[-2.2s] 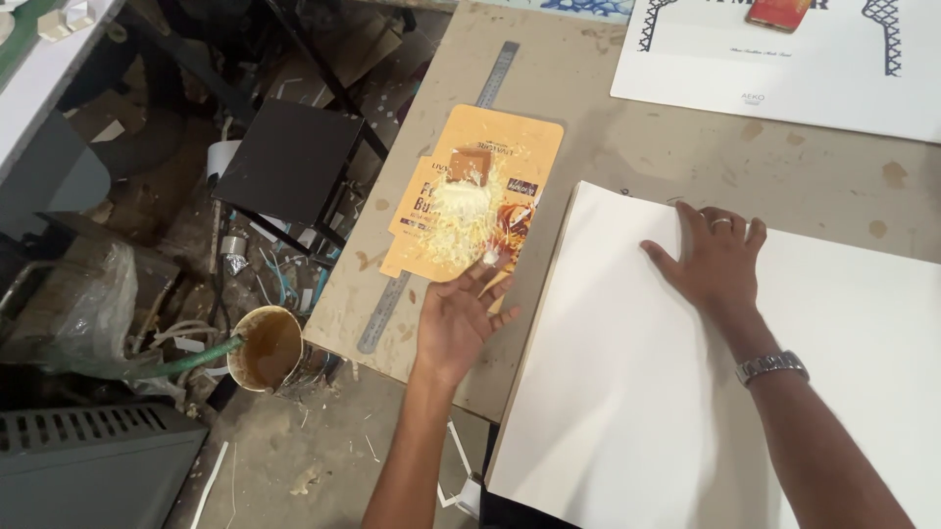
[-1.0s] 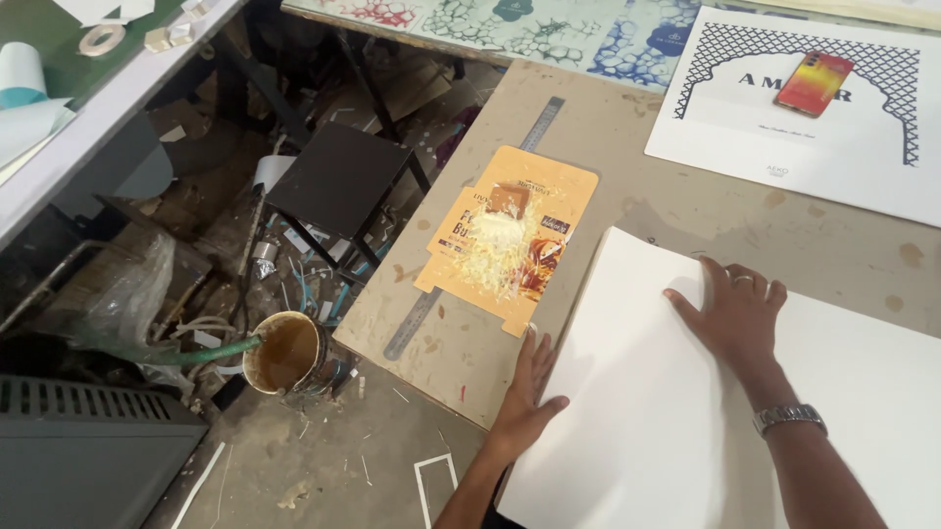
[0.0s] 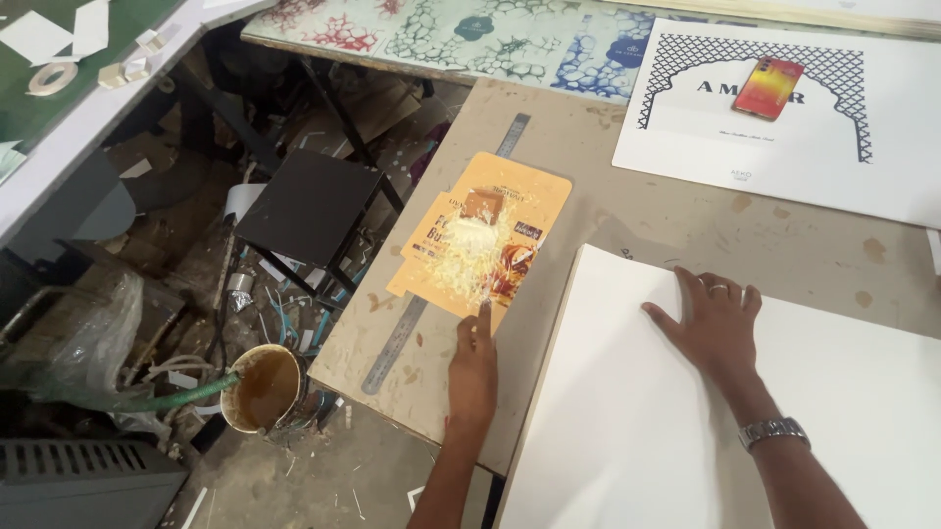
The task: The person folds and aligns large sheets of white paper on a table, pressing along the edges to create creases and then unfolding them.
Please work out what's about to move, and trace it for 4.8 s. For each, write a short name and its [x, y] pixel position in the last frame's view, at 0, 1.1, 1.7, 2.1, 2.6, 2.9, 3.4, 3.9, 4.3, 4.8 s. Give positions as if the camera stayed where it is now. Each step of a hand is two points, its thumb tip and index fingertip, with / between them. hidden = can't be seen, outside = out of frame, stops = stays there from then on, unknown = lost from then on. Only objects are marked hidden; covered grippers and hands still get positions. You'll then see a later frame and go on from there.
yellow flattened carton with glue: [482, 238] [498, 226] stops
left hand: [486, 348]/[484, 304] [565, 292]/[566, 261] [580, 280]/[565, 235] [582, 281]/[565, 233] [574, 287]/[567, 257] [574, 278]/[570, 251] [578, 274]/[580, 252] [572, 275]/[581, 254] [567, 279]/[578, 262] [546, 344]/[562, 335]

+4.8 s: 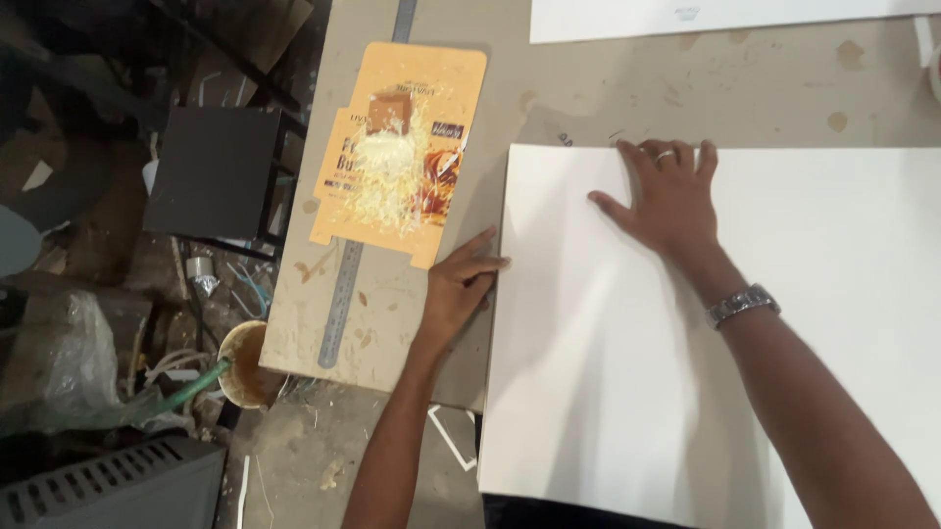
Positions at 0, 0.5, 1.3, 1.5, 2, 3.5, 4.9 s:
left hand: [490, 274]/[503, 260] [485, 396]/[491, 385] [415, 297]/[400, 249] [406, 212]/[389, 176] [411, 189]/[398, 169] [505, 205]/[513, 190] [467, 502]/[478, 489]
right hand: [594, 200]/[623, 143] [602, 201]/[632, 150] [600, 200]/[631, 152] [600, 200]/[629, 149] [596, 202]/[626, 153] [598, 203]/[627, 148] [622, 202]/[658, 196]

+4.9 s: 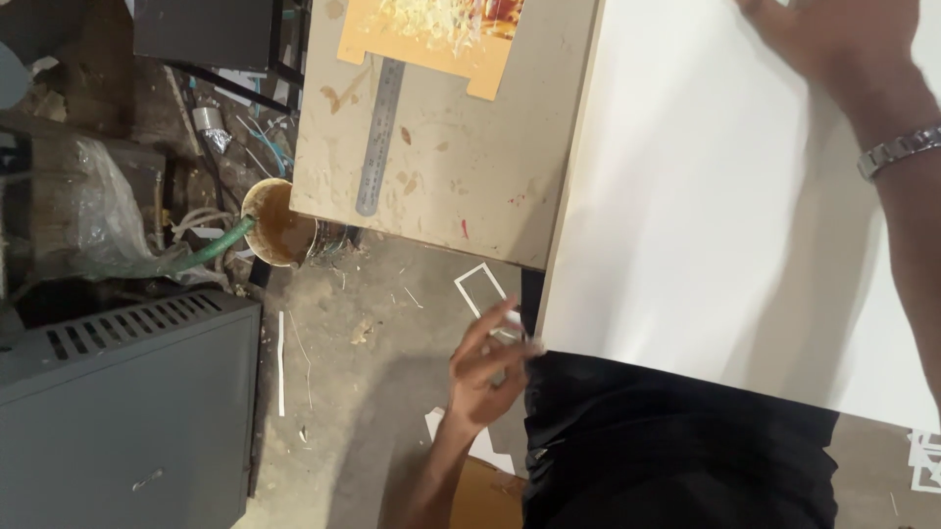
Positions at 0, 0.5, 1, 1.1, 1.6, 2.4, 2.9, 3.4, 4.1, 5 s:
large white paper sheet with printed arch: [809, 184] [809, 184] [809, 184] [809, 184] [809, 184] [809, 184] [855, 168] [865, 189] outside outside
left hand: [518, 363]/[535, 349] [521, 359]/[539, 350] [516, 377]/[535, 358] [539, 371]/[520, 332] [607, 291]/[621, 237] outside [493, 185]/[473, 121] [490, 190]/[451, 141] [568, 214]/[478, 147] [503, 252]/[401, 218]

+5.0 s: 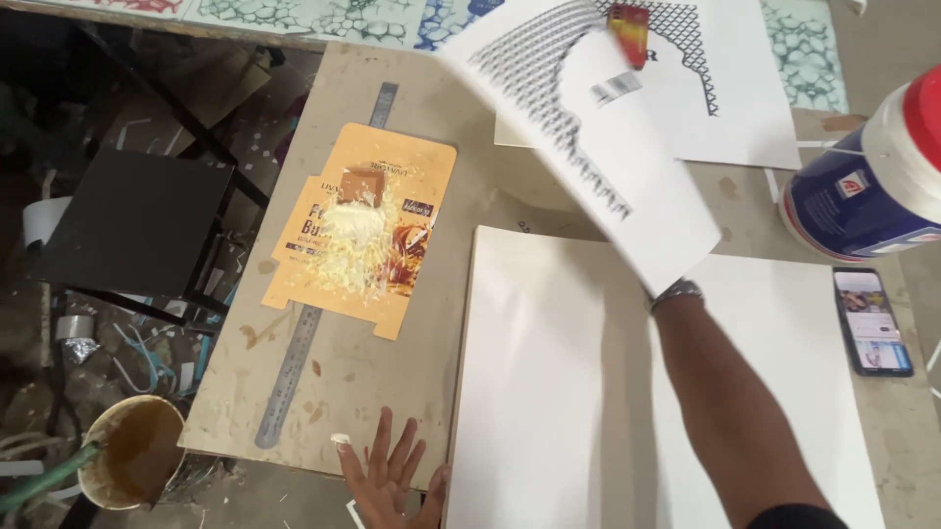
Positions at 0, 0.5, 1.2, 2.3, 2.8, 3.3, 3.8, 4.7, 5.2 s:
large white paper sheet with printed arch: [595, 132] [636, 96] [586, 51] hidden hidden hidden hidden hidden hidden
left hand: [436, 470]/[339, 440] [470, 469]/[404, 417] [463, 463]/[421, 420] [498, 256]/[499, 222] [500, 251]/[503, 226] [497, 247]/[506, 222] [480, 274]/[500, 259] [474, 471]/[486, 461] [419, 447]/[417, 393]
right hand: [611, 180]/[598, 157] [615, 193]/[624, 167] [606, 195]/[592, 175] [558, 268]/[569, 242] [561, 267]/[573, 242] [562, 268]/[573, 244] [563, 270]/[573, 247] [573, 277]/[580, 258] [578, 276]/[582, 258]

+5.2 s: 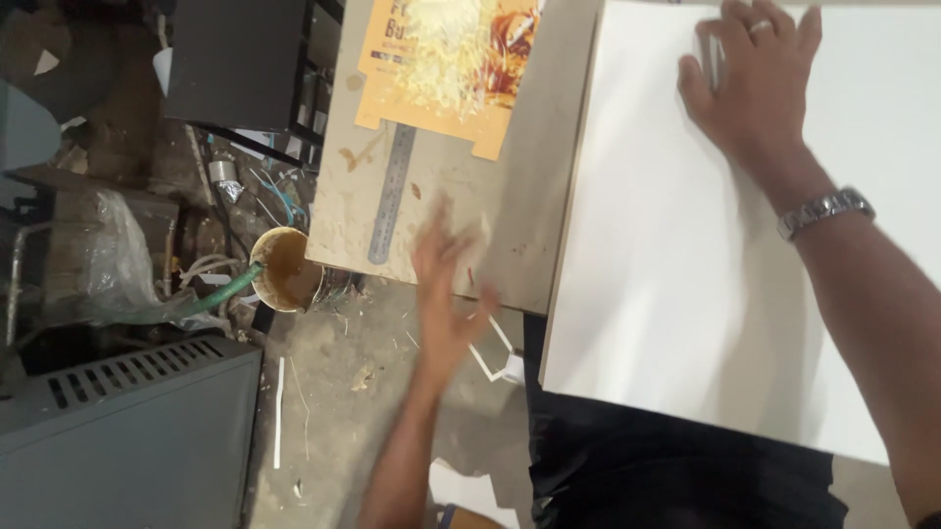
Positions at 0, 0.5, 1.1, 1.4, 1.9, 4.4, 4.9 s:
left hand: [488, 286]/[480, 233] [464, 60]/[447, 16] [498, 119]/[506, 80] [573, 62]/[580, 20] [576, 68]/[586, 52] [527, 360]/[548, 354] [573, 142]/[597, 87]
right hand: [699, 75]/[709, 44] [687, 74]/[708, 45] [679, 74]/[697, 42] stops

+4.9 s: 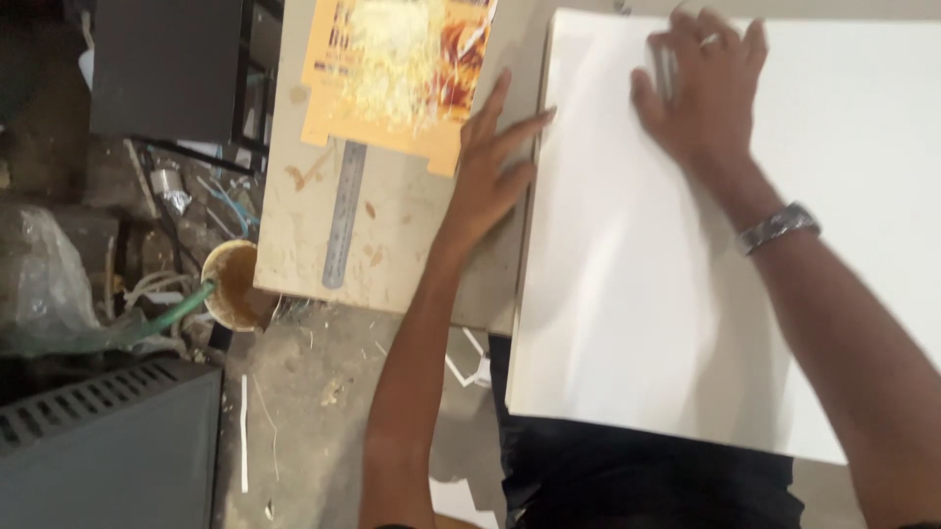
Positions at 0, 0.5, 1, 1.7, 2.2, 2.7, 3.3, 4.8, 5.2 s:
large white paper sheet with printed arch: [772, 228] [772, 228] [772, 228] [772, 228] [772, 228] [798, 279] [833, 266] outside outside
left hand: [531, 176]/[550, 123] [525, 77]/[547, 35] [517, 118]/[538, 91] unknown
right hand: [645, 83]/[661, 49] [632, 99]/[652, 57] [627, 100]/[645, 58] [637, 95]/[654, 54] [639, 103]/[646, 94] [655, 301]/[666, 246] [674, 441]/[679, 360] outside outside

